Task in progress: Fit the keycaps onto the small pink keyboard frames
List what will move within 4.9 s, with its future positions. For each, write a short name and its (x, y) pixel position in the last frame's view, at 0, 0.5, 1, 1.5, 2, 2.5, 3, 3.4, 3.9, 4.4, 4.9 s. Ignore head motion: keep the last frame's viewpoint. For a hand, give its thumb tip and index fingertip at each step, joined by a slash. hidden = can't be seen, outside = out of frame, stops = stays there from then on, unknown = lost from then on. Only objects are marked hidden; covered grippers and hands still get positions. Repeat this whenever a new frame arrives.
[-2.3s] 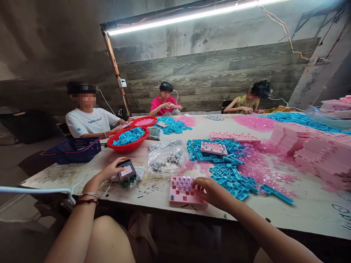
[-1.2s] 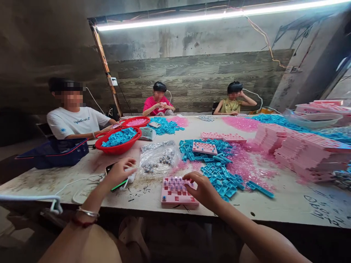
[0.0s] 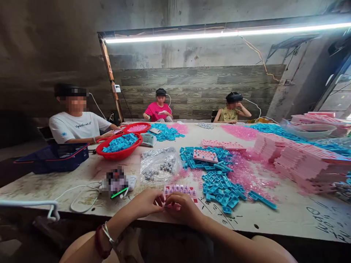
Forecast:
left hand: (161, 210)/(165, 207) (165, 207)/(165, 208) (165, 207)/(163, 211) (166, 207)/(163, 214) (165, 208)/(164, 215) (165, 208)/(162, 215) (164, 208)/(159, 215) (164, 191)/(165, 192) (160, 175)/(166, 172) (158, 175)/(161, 177) (175, 190)/(181, 192)
right hand: (167, 208)/(166, 209) (165, 208)/(164, 210) (165, 209)/(167, 211) (164, 208)/(167, 211) (164, 210)/(167, 213) (167, 209)/(170, 216) (169, 208)/(170, 214) (189, 186)/(182, 185) (201, 184)/(195, 185) (201, 191)/(195, 191) (199, 205)/(191, 204)

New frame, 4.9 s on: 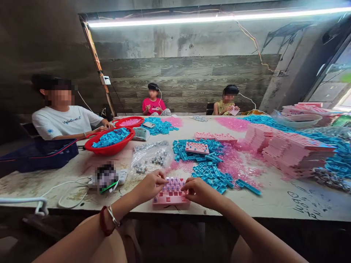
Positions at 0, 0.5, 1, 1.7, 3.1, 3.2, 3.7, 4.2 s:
left hand: (165, 183)/(170, 184) (169, 199)/(175, 199) (175, 198)/(181, 200) (183, 199)/(186, 198) (181, 200)/(186, 201) (181, 199)/(186, 199) (178, 199)/(185, 196) (178, 197)/(183, 193)
right hand: (188, 196)/(180, 195) (191, 197)/(185, 196) (186, 196)/(183, 195) (191, 190)/(188, 189) (190, 189)/(187, 188) (191, 190)/(187, 188) (191, 196)/(183, 193) (185, 199)/(181, 196)

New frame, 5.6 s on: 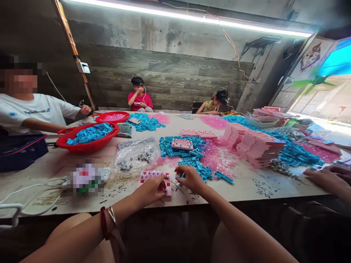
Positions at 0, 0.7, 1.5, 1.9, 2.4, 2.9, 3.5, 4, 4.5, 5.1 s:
pink keyboard frame with purple switches: (155, 184) (156, 184) (155, 182) (155, 184) (155, 184) (155, 184) (155, 182) (155, 179) stops
small pink keyboard with keycaps: (182, 144) (182, 144) (182, 144) (182, 144) (182, 144) (182, 144) (183, 143) (194, 127) (192, 132) (192, 132)
left hand: (165, 193)/(171, 183) (167, 194)/(170, 182) (170, 193)/(170, 180) (146, 166)/(147, 161) (129, 172)/(132, 168) (136, 171)/(138, 164) (143, 174)/(146, 166) unknown
right hand: (177, 180)/(174, 177) (186, 163)/(183, 159) (198, 162)/(190, 158) (195, 162)/(188, 158) (182, 164)/(184, 160) (181, 163)/(181, 157) (188, 149)/(184, 144) (195, 129)/(195, 129) (177, 142)/(175, 138) (187, 162)/(184, 154)

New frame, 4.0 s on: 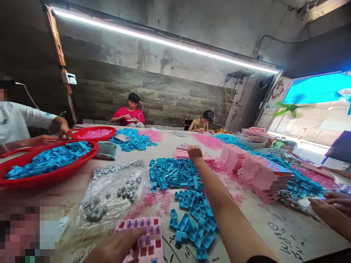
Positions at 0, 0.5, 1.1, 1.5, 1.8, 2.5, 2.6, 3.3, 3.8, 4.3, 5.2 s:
pink keyboard frame with purple switches: (138, 245) (139, 241) (139, 245) (140, 247) (139, 246) (137, 241) (136, 241) (137, 238) (137, 236) (139, 233) (138, 238)
right hand: (190, 152)/(190, 151) (170, 167)/(168, 162) (184, 198)/(179, 185) (179, 180)/(171, 175) (174, 172)/(169, 172) outside/(161, 262) outside outside outside outside (196, 200)/(192, 195)

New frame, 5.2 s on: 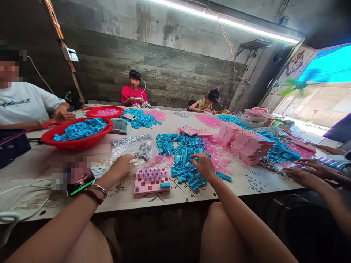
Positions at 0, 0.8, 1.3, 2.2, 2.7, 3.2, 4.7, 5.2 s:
left hand: (131, 162)/(136, 159) (137, 161)/(141, 162) (153, 179)/(160, 178) (153, 182)/(154, 188) (153, 181)/(156, 185) (156, 182)/(156, 183) (152, 180)/(159, 175) (152, 182)/(153, 178)
right hand: (193, 159)/(190, 157) (185, 159)/(181, 156) (172, 167)/(167, 166) (181, 166)/(178, 165) (176, 173)/(174, 172) (166, 181)/(163, 180) (164, 177)/(161, 177) (156, 183)/(154, 182)

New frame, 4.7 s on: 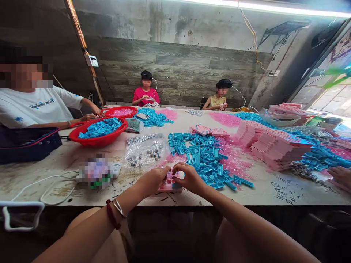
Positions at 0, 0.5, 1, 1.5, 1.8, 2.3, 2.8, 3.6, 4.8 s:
pink keyboard frame with purple switches: (167, 180) (166, 181) (166, 182) (165, 181) (166, 182) (165, 182) (169, 181) (173, 187) (165, 184)
left hand: (164, 179)/(170, 174) (163, 181)/(165, 177) (163, 180)/(164, 178) (164, 180)/(165, 179) (165, 181)/(164, 180) (165, 183)/(166, 174) (166, 188)/(172, 173) (171, 194)/(174, 169) (163, 192)/(167, 169)
right hand: (176, 177)/(173, 177) (167, 182)/(165, 181) (165, 182)/(163, 183) (164, 182)/(163, 188) (164, 181)/(163, 188) (167, 181)/(165, 182) (166, 183)/(167, 169) (169, 189)/(170, 175) (171, 184)/(169, 161)

